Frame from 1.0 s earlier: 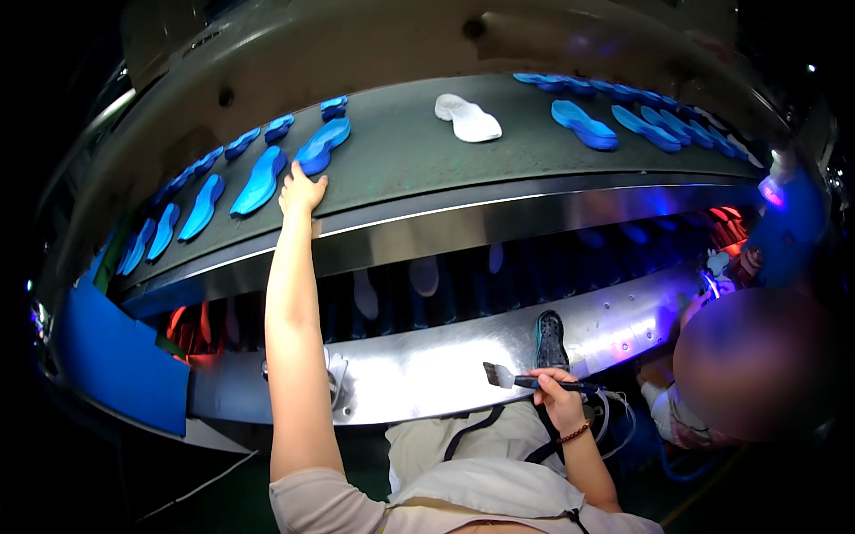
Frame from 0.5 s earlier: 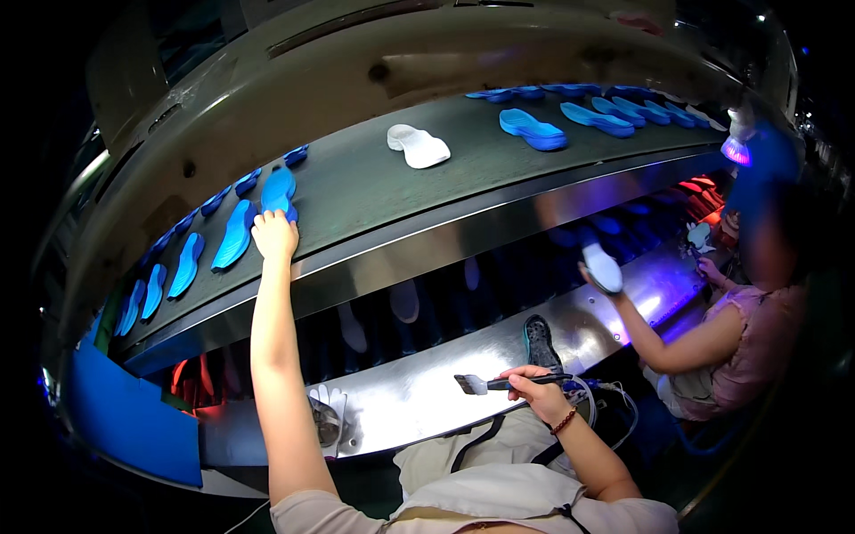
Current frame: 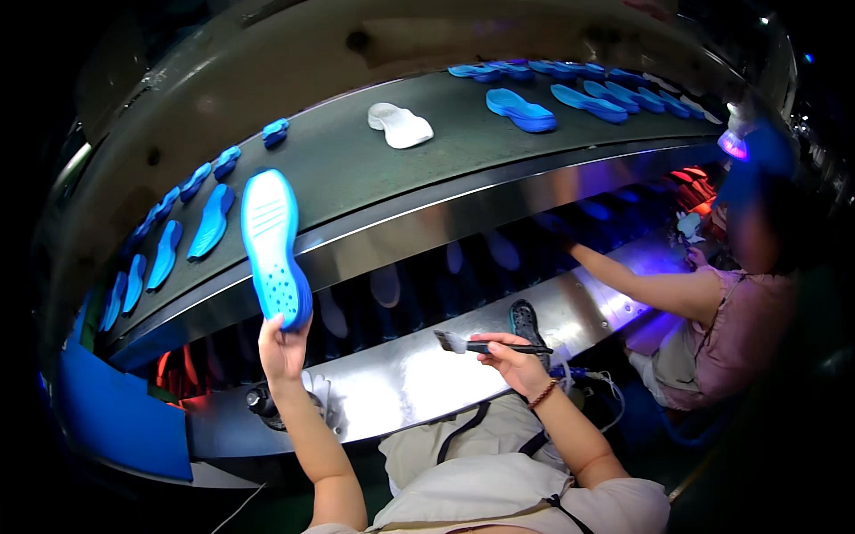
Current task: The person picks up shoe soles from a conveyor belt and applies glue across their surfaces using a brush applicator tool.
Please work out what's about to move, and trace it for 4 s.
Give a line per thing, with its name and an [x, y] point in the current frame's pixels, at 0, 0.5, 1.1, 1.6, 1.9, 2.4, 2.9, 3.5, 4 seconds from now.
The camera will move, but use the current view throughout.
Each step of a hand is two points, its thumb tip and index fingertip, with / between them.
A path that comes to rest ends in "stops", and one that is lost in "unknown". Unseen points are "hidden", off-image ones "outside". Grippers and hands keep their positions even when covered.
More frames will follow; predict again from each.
blue shoe sole: [274, 250] [391, 372] [438, 379] [426, 381] [427, 379] [389, 363] [370, 350] [412, 315] [461, 362]
black-handled glue brush: [492, 347] [475, 360] [436, 343] [470, 354] [469, 371] [483, 393] [476, 380] [475, 391] [488, 387]
left hand: [273, 318]/[273, 296] [339, 374]/[392, 352] [385, 368]/[433, 344] [371, 365]/[435, 347] [365, 368]/[421, 341] [327, 373]/[397, 332] [307, 364]/[370, 319] [372, 364]/[405, 339] [409, 364]/[447, 367]
right hand: [492, 346]/[479, 339] [471, 366]/[459, 355] [428, 349]/[422, 336] [459, 363]/[450, 352] [461, 383]/[447, 372] [474, 410]/[459, 401] [474, 396]/[460, 384] [476, 404]/[460, 393] [487, 405]/[466, 400]

